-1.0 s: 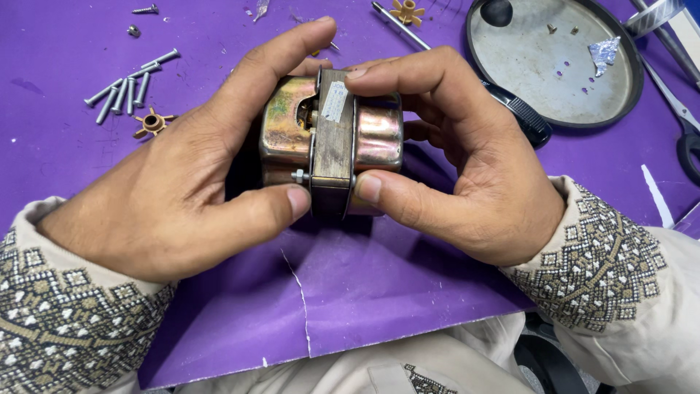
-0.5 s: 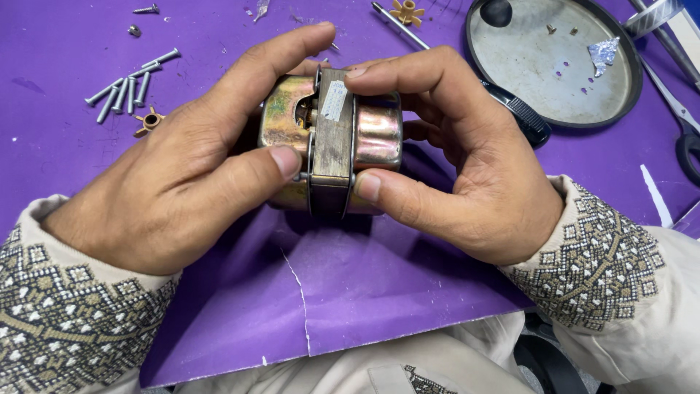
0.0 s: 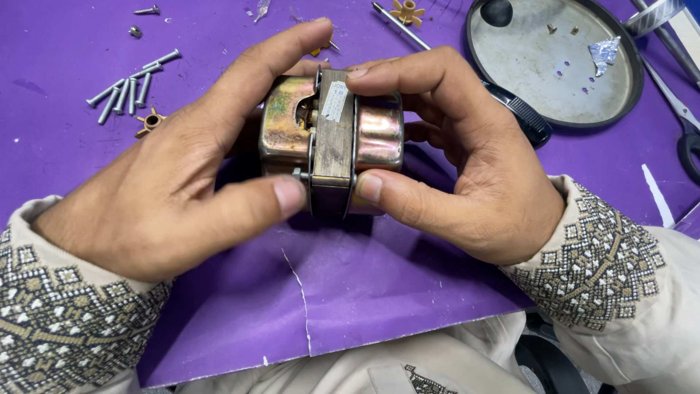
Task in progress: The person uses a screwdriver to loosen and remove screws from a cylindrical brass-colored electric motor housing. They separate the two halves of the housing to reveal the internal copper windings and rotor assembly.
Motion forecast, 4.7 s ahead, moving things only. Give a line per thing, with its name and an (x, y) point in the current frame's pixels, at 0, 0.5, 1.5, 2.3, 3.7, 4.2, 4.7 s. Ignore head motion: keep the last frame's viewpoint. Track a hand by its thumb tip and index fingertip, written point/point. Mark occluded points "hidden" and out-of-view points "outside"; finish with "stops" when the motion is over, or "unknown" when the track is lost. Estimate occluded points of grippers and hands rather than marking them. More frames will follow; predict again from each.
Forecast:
left hand: (294, 187)/(324, 25) (288, 171)/(325, 33) (293, 170)/(329, 41) (288, 180)/(327, 38) (281, 174)/(324, 38) (286, 183)/(327, 36) (286, 196)/(325, 39)

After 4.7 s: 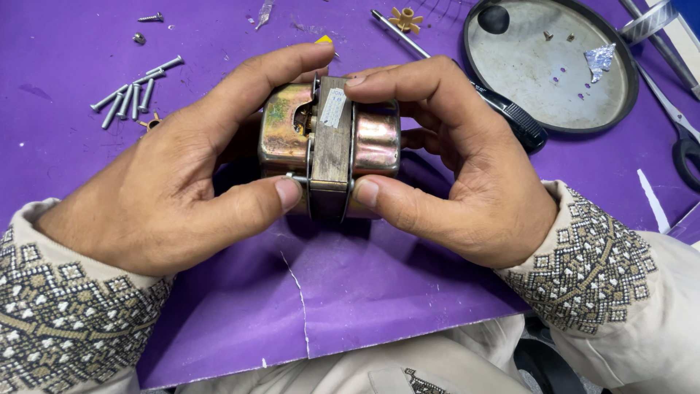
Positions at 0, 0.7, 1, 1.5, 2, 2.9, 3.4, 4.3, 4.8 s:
brass motor housing half with notch and bearing: (285, 136) (281, 137) (278, 137) (271, 139) (254, 140) (265, 152) (278, 157) (299, 151) (299, 151)
motor stator with copper windings: (330, 147) (327, 147) (324, 146) (319, 146) (331, 143) (377, 128) (388, 121) (376, 121) (186, 50)
ribbed copper-tinted motor housing half: (375, 145) (372, 145) (369, 146) (367, 149) (387, 145) (439, 122) (450, 112) (448, 122) (427, 102)
small steel hex nut: (289, 175) (224, 305) stops
left hand: (285, 199)/(323, 48) (270, 170)/(310, 45) (288, 206)/(310, 46) (279, 202)/(297, 68) (255, 188)/(292, 64) (239, 208)/(264, 63) (271, 224)/(281, 69) (369, 199)/(381, 28) (206, 82)/(169, 25)

